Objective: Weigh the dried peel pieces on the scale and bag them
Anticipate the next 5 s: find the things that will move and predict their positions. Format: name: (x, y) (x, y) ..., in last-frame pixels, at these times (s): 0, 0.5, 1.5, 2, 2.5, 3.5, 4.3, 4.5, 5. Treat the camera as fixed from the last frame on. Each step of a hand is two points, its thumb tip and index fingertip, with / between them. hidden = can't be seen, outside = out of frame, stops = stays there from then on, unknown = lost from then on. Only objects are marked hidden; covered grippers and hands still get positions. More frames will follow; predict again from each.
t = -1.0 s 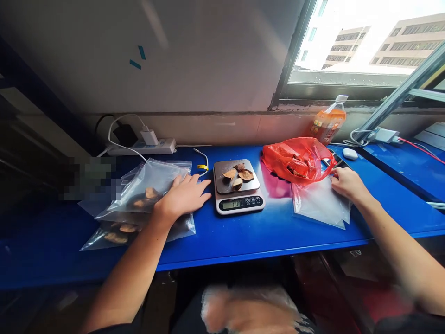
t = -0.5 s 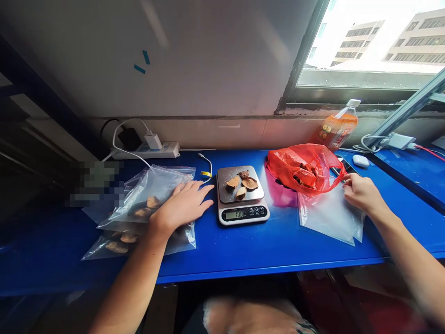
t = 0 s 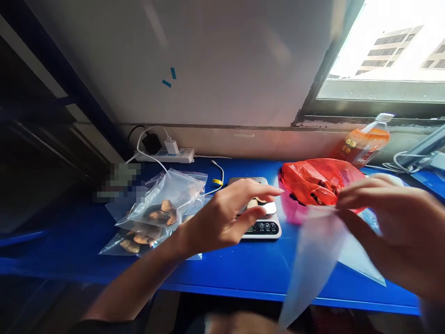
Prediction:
clear zip bag: (313, 260) (252, 265) (219, 256) (247, 261) (245, 266) (246, 257) (246, 263) (242, 265) (244, 261)
oval brown peel piece: (262, 195) (262, 195) (262, 195) (259, 196) (245, 225) (239, 241) (238, 272) (235, 274) (232, 269)
tan and dark peel piece: (244, 192) (244, 192) (244, 192) (244, 192) (244, 192) (249, 193) (237, 256) (234, 257) (231, 255)
pale peel piece: (251, 203) (251, 203) (251, 203) (251, 203) (251, 203) hidden (257, 207) (249, 227) (240, 244)
small dark peel piece: (256, 184) (256, 184) (256, 184) (256, 184) (256, 184) (256, 184) (256, 184) (256, 184) (262, 199)
left hand: (262, 214)/(279, 198) (254, 233)/(257, 236) (214, 217)/(211, 226) (223, 221)/(236, 235) (221, 224)/(234, 239) (221, 218)/(231, 226) (223, 223)/(233, 232) stops
right hand: (321, 209)/(322, 205) (270, 236)/(267, 238) (261, 246)/(258, 242) (269, 196)/(263, 189) (263, 218)/(249, 219) (259, 195)/(251, 195) (260, 211)/(254, 208) (251, 222)/(252, 224) (264, 198)/(259, 197)

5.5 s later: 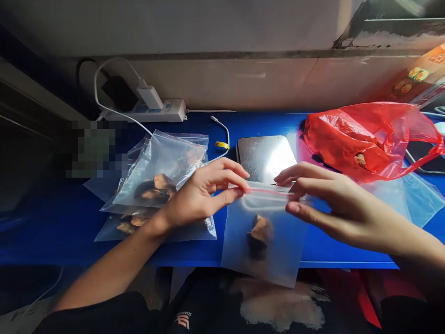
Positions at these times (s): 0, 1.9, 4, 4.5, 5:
clear zip bag: (264, 232) (137, 161) (152, 144) stops
red plastic bag of dried peel: (365, 141) (345, 144) hidden hidden (365, 141)
left hand: (242, 194)/(248, 197) (98, 103)/(83, 87) unknown
right hand: (287, 214)/(288, 215) (372, 148)/(364, 141) unknown

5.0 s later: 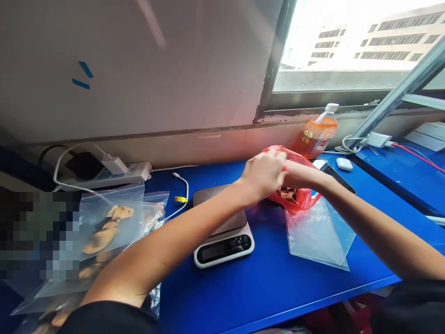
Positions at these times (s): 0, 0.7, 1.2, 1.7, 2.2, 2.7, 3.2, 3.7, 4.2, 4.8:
red plastic bag of dried peel: (292, 186) (276, 180) (281, 178) (277, 180) (276, 184) (276, 184) (276, 184) (276, 184) (274, 188) (281, 182)
large lobed peel piece: hidden (278, 179) (212, 211) stops
curled tan peel piece: hidden hidden hidden hidden (286, 177) (228, 194) stops
left hand: (281, 173)/(285, 164) (249, 177)/(253, 168) (252, 167)/(259, 159) (240, 173)/(249, 162) (213, 187)/(217, 176) (203, 227)/(217, 211) (185, 236)/(201, 214) (160, 228)/(171, 219) (166, 237)/(177, 228) (174, 221)/(184, 215)
right hand: (272, 175)/(269, 174) (284, 194)/(281, 189) (239, 207)/(238, 204) unknown

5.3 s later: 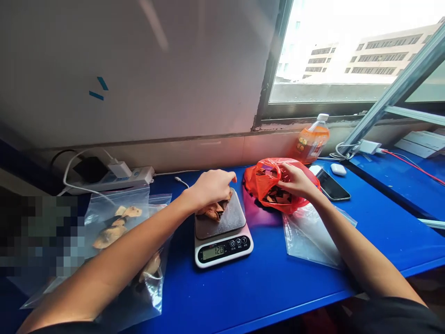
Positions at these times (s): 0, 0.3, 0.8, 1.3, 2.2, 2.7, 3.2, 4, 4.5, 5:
round brown peel piece: hidden hidden hidden (300, 172) (229, 201) stops
left hand: (227, 186)/(234, 184) (235, 194)/(235, 184) (245, 184)/(253, 186) (296, 180)/(295, 178) unknown
right hand: (276, 181)/(273, 172) (281, 179)/(279, 171) (286, 181)/(283, 175) (297, 175)/(295, 172) (237, 217)/(226, 209) (282, 179)/(276, 177) (275, 184)/(274, 184) (332, 217)/(328, 202) (315, 205)/(311, 199) (334, 206)/(330, 198)

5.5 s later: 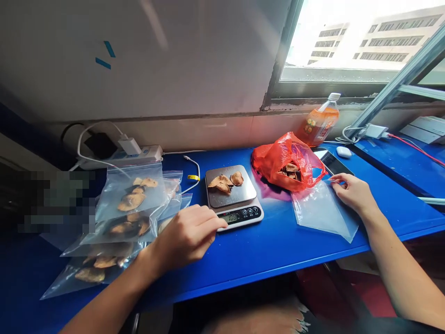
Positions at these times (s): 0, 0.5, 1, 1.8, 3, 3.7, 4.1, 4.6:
clear zip bag: (323, 209) (270, 309) (220, 258) (213, 274) (225, 277) (226, 277) (220, 274) (235, 282)
left hand: (215, 224)/(227, 227) (264, 263)/(257, 248) (232, 210)/(229, 212) (228, 225)/(218, 233) (244, 235)/(244, 234) (239, 229)/(238, 230) (230, 218)/(229, 216) (225, 224)/(227, 230)
right hand: (333, 184)/(330, 181) (263, 243)/(254, 239) (246, 215)/(238, 211) (243, 222)/(239, 220) (241, 238)/(239, 216) (243, 228)/(245, 229) (242, 244)/(245, 237) (253, 201)/(254, 204)

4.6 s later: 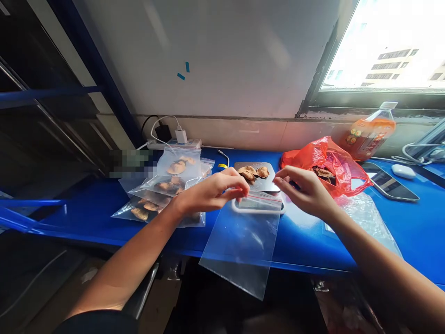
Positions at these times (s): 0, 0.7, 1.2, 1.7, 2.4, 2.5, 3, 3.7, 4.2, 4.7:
clear zip bag: (245, 239) (253, 224) (252, 222) (245, 228) (235, 233) (230, 238) (246, 213) (259, 201) (257, 214) (264, 227)
large lobed peel piece: (248, 173) (248, 173) (248, 173) (245, 171) (258, 176) (245, 203) (240, 208) (256, 201) (257, 213) (263, 227)
round brown peel piece: (263, 172) (271, 169) (263, 201) (251, 209) (246, 215) (242, 222) (240, 229) (261, 221) (257, 233) (262, 249)
left hand: (244, 194)/(245, 201) (249, 196)/(252, 199) (248, 194)/(252, 199) (245, 191)/(248, 195) (242, 185)/(246, 190) (242, 185)/(245, 190) (237, 169)/(240, 167) (234, 169)/(233, 161) (235, 177)/(237, 158) (248, 182)/(246, 180)
right hand: (274, 180)/(275, 188) (273, 172)/(275, 158) (259, 170)/(258, 171) (252, 173)/(248, 167) (262, 171)/(259, 183) (251, 185)/(249, 188) (256, 178)/(256, 181) (265, 162)/(269, 158) (250, 185)/(247, 177) (256, 184)/(247, 178)

